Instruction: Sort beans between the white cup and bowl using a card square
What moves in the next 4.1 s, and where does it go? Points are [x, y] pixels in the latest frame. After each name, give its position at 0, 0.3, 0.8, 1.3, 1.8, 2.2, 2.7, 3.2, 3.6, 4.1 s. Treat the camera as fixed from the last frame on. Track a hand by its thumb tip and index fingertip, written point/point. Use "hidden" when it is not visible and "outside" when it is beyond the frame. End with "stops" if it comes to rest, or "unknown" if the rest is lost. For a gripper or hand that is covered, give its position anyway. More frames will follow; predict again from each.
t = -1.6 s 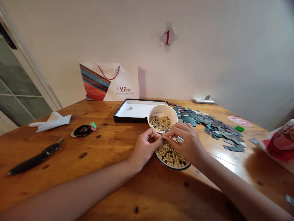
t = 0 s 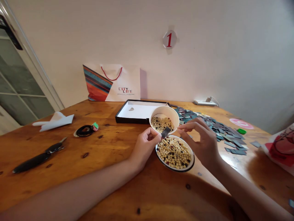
small dark card square: [165, 133] [162, 130] [160, 129] [161, 129] [160, 129] [161, 129] [160, 129] [161, 130] [164, 131] [162, 133]
left hand: [162, 135]/[160, 139] [159, 132]/[158, 136] [157, 132]/[156, 136] [157, 133]/[156, 137] [156, 133]/[155, 136] [157, 133]/[156, 135] [157, 133]/[156, 135] [158, 132]/[157, 136] [160, 133]/[160, 134] [163, 135]/[163, 130]
right hand: [181, 130]/[180, 130] [185, 125]/[182, 126] [168, 125]/[168, 129] [166, 124]/[166, 127] [166, 125]/[166, 127] [166, 123]/[164, 124] [171, 122]/[168, 123] [169, 128]/[169, 129] [169, 131]/[170, 130] [168, 133]/[166, 132]

